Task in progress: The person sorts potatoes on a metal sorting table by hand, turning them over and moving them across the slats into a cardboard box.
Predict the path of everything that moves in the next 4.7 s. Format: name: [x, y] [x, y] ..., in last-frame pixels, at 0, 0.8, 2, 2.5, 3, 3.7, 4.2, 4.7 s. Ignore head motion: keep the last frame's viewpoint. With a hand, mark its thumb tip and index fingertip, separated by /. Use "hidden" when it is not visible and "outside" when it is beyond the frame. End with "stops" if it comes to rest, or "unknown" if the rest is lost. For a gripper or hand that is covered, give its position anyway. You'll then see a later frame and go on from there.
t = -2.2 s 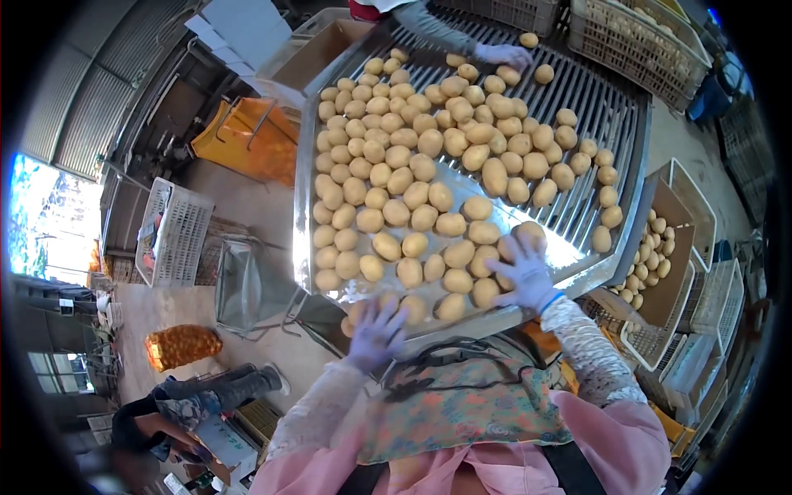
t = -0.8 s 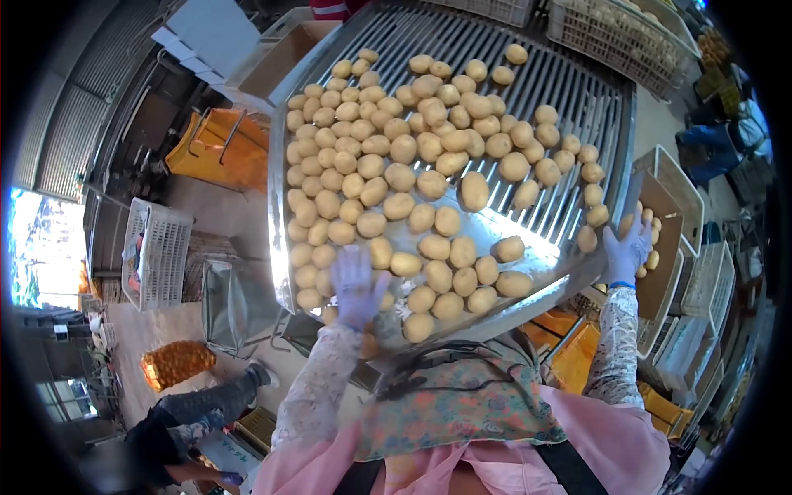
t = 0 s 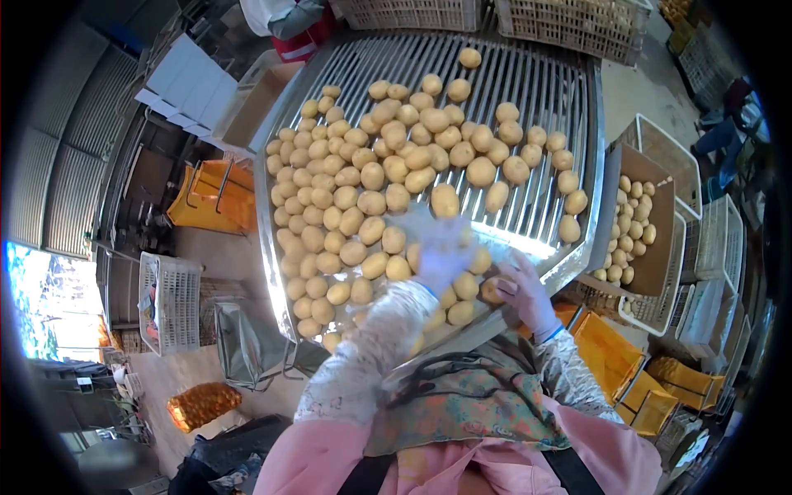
large round potato: [480, 172] [480, 172] [480, 172] [480, 172] [480, 172] [480, 172] [480, 172] [463, 201]
oval yellow potato: [496, 197] [496, 197] [517, 221] hidden hidden hidden hidden hidden
oval yellow potato: [575, 202] [575, 202] [575, 202] [575, 202] [575, 202] [510, 233] hidden hidden
oval yellow potato: [562, 160] [562, 160] [562, 160] [551, 164] [514, 250] [519, 271] hidden hidden
oblong yellow potato: [493, 291] [458, 313] [458, 316] hidden hidden hidden hidden hidden
left hand: [475, 247]/[462, 219] [406, 334]/[390, 307] [457, 309]/[456, 285] [457, 294]/[449, 261] [387, 283]/[363, 263] [399, 292]/[373, 270] [408, 339]/[394, 312] [380, 354]/[363, 333]
right hand: [515, 271]/[507, 254] [472, 290]/[469, 240] [514, 230]/[518, 209] [553, 180]/[554, 153] [508, 254]/[504, 231] [506, 243]/[508, 214] [574, 276]/[575, 252] [467, 213]/[468, 186]

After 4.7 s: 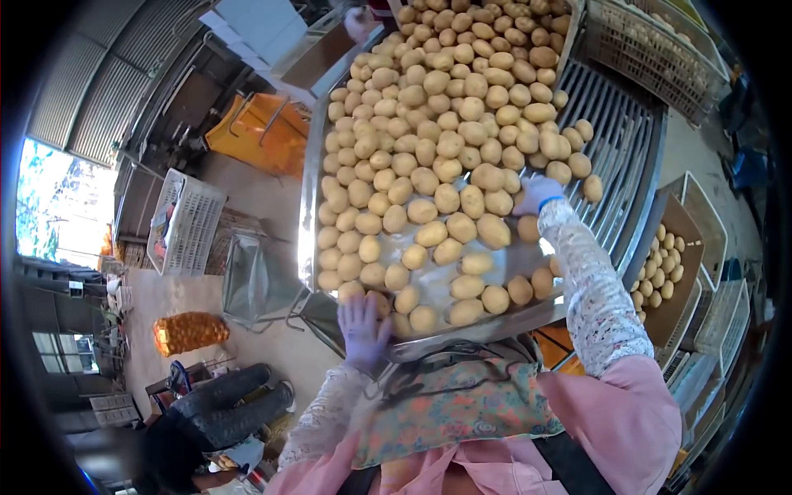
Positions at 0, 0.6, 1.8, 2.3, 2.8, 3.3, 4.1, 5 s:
large oblong potato: [493, 230] [493, 230] [493, 230] [493, 230] [493, 230] [477, 274] hidden hidden
large round potato: [522, 198] [585, 373] hidden hidden hidden hidden hidden hidden
oval yellow potato: hidden hidden hidden hidden [607, 232] [607, 232] [635, 234] [655, 255]
left hand: [397, 326]/[386, 300] [486, 224]/[474, 185] [423, 335]/[420, 298] [436, 326]/[420, 290] [437, 276]/[421, 247] [403, 313]/[391, 282] [455, 318]/[451, 282] [426, 266]/[403, 240]
right hand: [518, 212]/[525, 186] [585, 374]/[602, 350] [540, 262]/[544, 250] [473, 216]/[477, 198] [646, 282]/[668, 268] [455, 308]/[456, 270] [622, 240]/[633, 221] [638, 255]/[653, 241]

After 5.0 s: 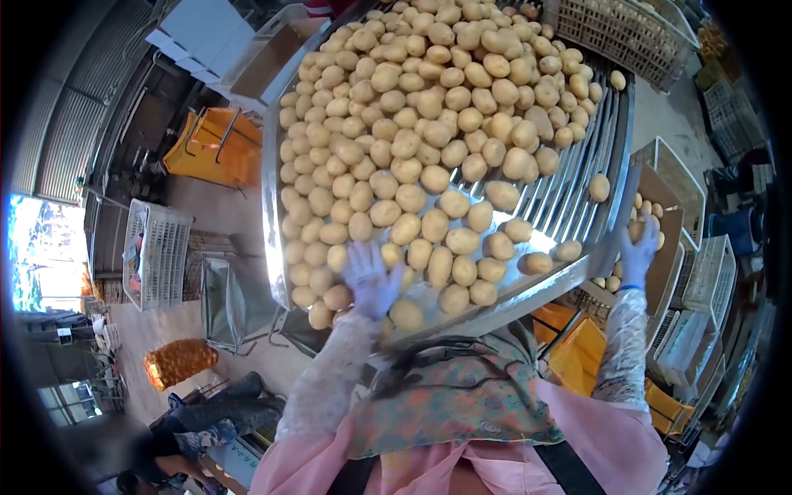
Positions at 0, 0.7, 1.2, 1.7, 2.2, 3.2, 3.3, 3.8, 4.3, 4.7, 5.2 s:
left hand: [399, 268]/[372, 244] [346, 327]/[323, 300] [382, 284]/[358, 255] [421, 321]/[415, 288] [429, 310]/[409, 280] [451, 279]/[440, 247] [443, 309]/[437, 275] [386, 286]/[362, 264] [408, 258]/[380, 233] [445, 313]/[449, 285] [367, 286]/[348, 262]
right hand: [617, 231]/[632, 214] [413, 332]/[396, 306] [493, 238]/[493, 222] [474, 256]/[475, 224] [466, 168]/[466, 149] [534, 275]/[543, 236] [510, 284]/[514, 244] [418, 319]/[402, 297] [519, 149]/[524, 136] [477, 253]/[473, 217] [413, 323]/[398, 305]

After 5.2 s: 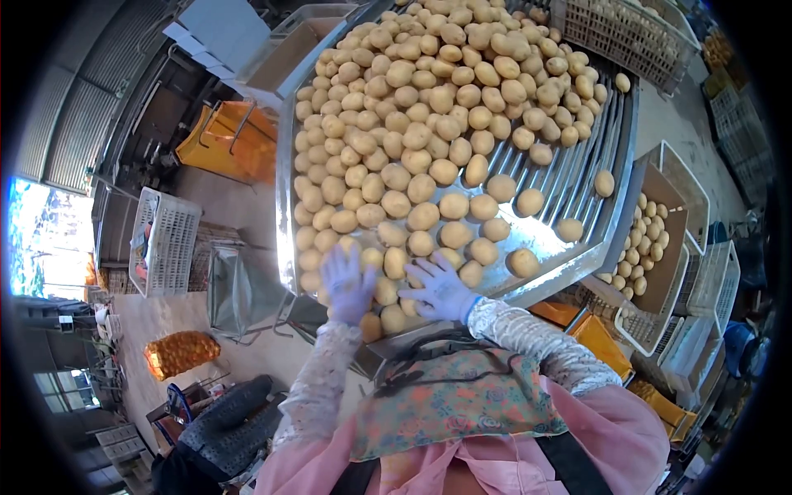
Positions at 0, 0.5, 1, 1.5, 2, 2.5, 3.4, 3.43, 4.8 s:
round yellow potato: [522, 262] [523, 260] [643, 235] hidden hidden hidden hidden hidden hidden
round yellow potato: hidden hidden [525, 261] [502, 268] hidden hidden hidden hidden hidden
left hand: [376, 273]/[358, 248] [416, 259]/[398, 230] [388, 301]/[373, 270] [406, 314]/[401, 283] [430, 303]/[423, 272] [437, 267]/[408, 235] [396, 266]/[373, 242] [403, 273]/[381, 247] [409, 235]/[384, 213]
right hand: [420, 311]/[406, 293] [511, 244]/[511, 224] [626, 228]/[647, 218] [489, 286]/[498, 250] [510, 184]/[516, 156] [480, 263]/[472, 238] [500, 247]/[496, 215] [500, 253]/[494, 222] [418, 175]/[415, 153]

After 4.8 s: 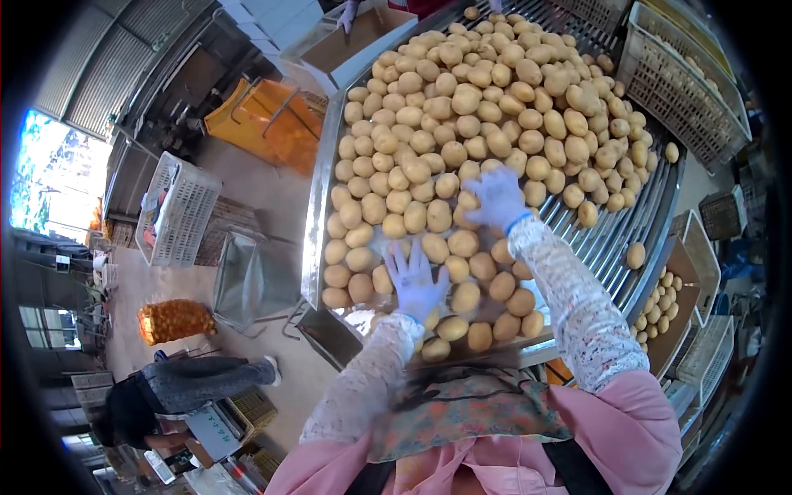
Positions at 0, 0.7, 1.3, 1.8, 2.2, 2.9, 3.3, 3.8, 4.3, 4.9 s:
round tan potato: hidden hidden hidden hidden [543, 277] [532, 312] [551, 317] [683, 317] hidden hidden
left hand: [444, 274]/[424, 246] [450, 342]/[453, 314] [444, 335]/[426, 306] [461, 228]/[446, 200] [448, 336]/[446, 303] [410, 255]/[403, 230] [469, 262]/[463, 238] [398, 296]/[380, 268] [396, 325]/[392, 297] [382, 239]/[366, 212]
right hand: [467, 216]/[468, 192] [506, 331]/[503, 299] [456, 301]/[462, 298] [504, 301]/[509, 271] [531, 292]/[532, 262] [446, 351]/[434, 334] [519, 325]/[520, 302] [652, 313]/[656, 301] [472, 337]/[454, 314] [404, 176]/[411, 165]

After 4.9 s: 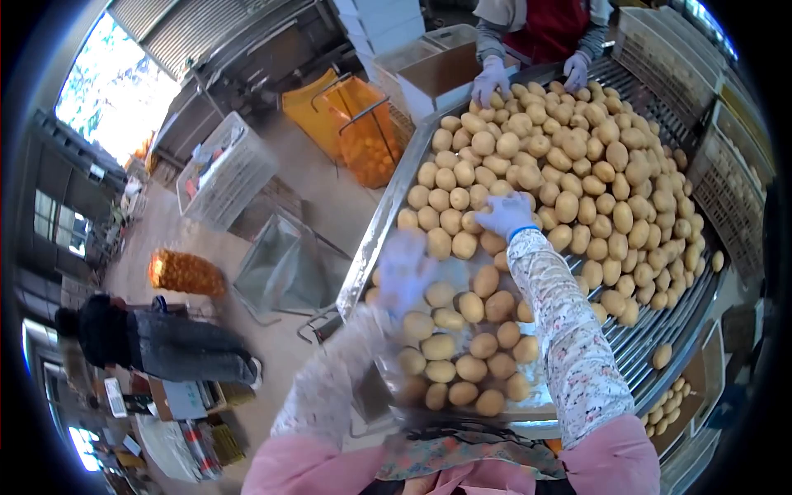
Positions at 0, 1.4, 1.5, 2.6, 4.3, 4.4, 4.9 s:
left hand: [439, 277]/[432, 245] [485, 303]/[485, 287] [490, 289]/[486, 274] [463, 403]/[476, 371] [522, 372]/[535, 357] [556, 450]/[577, 435] [454, 333]/[455, 301]
right hand: [478, 221]/[487, 211] [471, 398]/[480, 362] [470, 396]/[477, 362] [535, 403]/[547, 370] [556, 441]/[560, 413] [560, 441]/[565, 413] [602, 458]/[623, 455]

